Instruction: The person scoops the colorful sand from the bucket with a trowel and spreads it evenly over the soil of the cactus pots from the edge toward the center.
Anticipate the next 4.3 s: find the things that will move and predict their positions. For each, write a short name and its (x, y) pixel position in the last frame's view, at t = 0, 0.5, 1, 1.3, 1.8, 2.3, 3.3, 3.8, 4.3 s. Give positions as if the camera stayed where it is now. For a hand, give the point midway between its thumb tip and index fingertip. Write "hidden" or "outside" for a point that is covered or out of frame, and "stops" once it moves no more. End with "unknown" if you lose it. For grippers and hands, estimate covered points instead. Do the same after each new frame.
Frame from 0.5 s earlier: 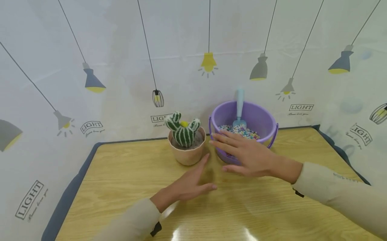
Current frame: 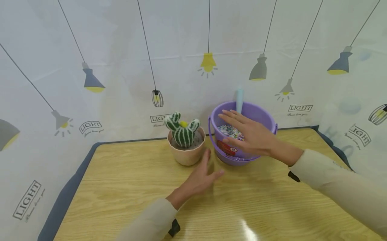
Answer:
light blue plastic trowel: (239, 107) (239, 107) (238, 113) (238, 112) (237, 113) (237, 114) (243, 114) (244, 115) (244, 118)
left hand: (215, 155) (215, 148) (217, 142) (220, 141) (224, 139) stops
right hand: (221, 127) (230, 102) (241, 90) (240, 92) (238, 95) (237, 99) (243, 105) (243, 106) (242, 109)

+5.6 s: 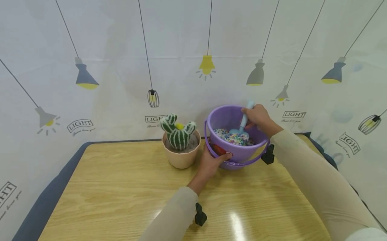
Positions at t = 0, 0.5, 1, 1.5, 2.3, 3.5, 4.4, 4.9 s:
light blue plastic trowel: (244, 123) (245, 119) (250, 117) (254, 120) (260, 128) (241, 143) (234, 151) (231, 155)
peach pot with knitted cactus: (181, 145) (181, 145) (181, 145) (181, 145) (181, 145) (181, 145) (182, 153) (183, 161)
left hand: (219, 142) (220, 142) (217, 143) (215, 147) (195, 158) (181, 140) (178, 149) (176, 154)
right hand: (242, 113) (248, 107) (254, 105) (262, 106) (270, 115) (256, 131) (247, 137) (245, 140)

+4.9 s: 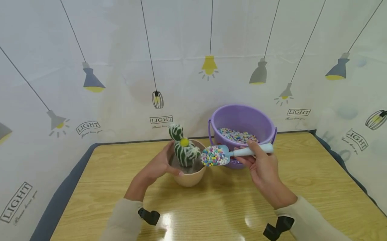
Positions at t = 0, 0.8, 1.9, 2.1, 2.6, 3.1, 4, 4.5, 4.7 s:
light blue plastic trowel: (235, 153) (230, 154) (227, 148) (226, 146) (224, 144) (223, 143) (230, 130) (246, 112) (249, 110)
peach pot with knitted cactus: (187, 160) (188, 169) stops
left hand: (181, 154) (181, 160) (180, 161) (180, 160) (182, 162) (181, 161) (180, 160) (179, 163) (180, 164)
right hand: (248, 139) (241, 139) (235, 133) (235, 132) (231, 131) (229, 131) (241, 117) (258, 98) (258, 95)

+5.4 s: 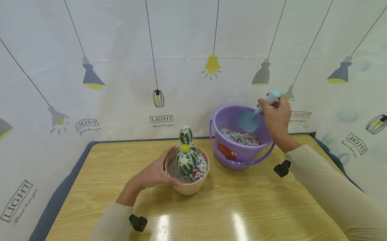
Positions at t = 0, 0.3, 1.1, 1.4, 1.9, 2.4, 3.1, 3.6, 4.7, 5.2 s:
light blue plastic trowel: (258, 112) (258, 115) (256, 120) (254, 121) (253, 123) (253, 126) (254, 125) (253, 124) (255, 120) (259, 120)
right hand: (260, 98) (257, 100) (255, 108) (253, 110) (250, 113) (250, 112) (251, 111) (253, 109) (263, 104) (265, 105)

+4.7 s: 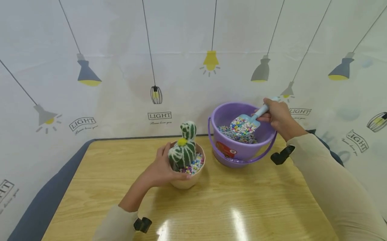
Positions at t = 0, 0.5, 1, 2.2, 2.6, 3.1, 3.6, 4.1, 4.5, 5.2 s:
light blue plastic trowel: (255, 117) (258, 118) (259, 122) (253, 141) (247, 148) (242, 153) (238, 152) (238, 149) (237, 146) (237, 138)
peach pot with knitted cactus: (185, 161) (186, 162) (186, 163) (190, 166) (191, 168) stops
left hand: (182, 156) (183, 157) (182, 158) (188, 164) (182, 164) (184, 161) stops
right hand: (262, 102) (264, 102) (269, 106) (268, 123) (261, 129) (258, 135) (252, 133) (252, 129) (249, 126) (246, 119)

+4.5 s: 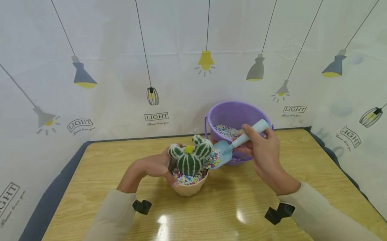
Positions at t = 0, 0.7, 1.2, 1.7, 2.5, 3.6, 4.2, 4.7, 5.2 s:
light blue plastic trowel: (233, 145) (232, 137) (242, 119) (245, 110) (247, 111) (242, 114) (239, 116) (238, 118) (241, 121)
right hand: (244, 125) (242, 119) (256, 98) (257, 90) (254, 93) (242, 103) (239, 103) (239, 104) (243, 104)

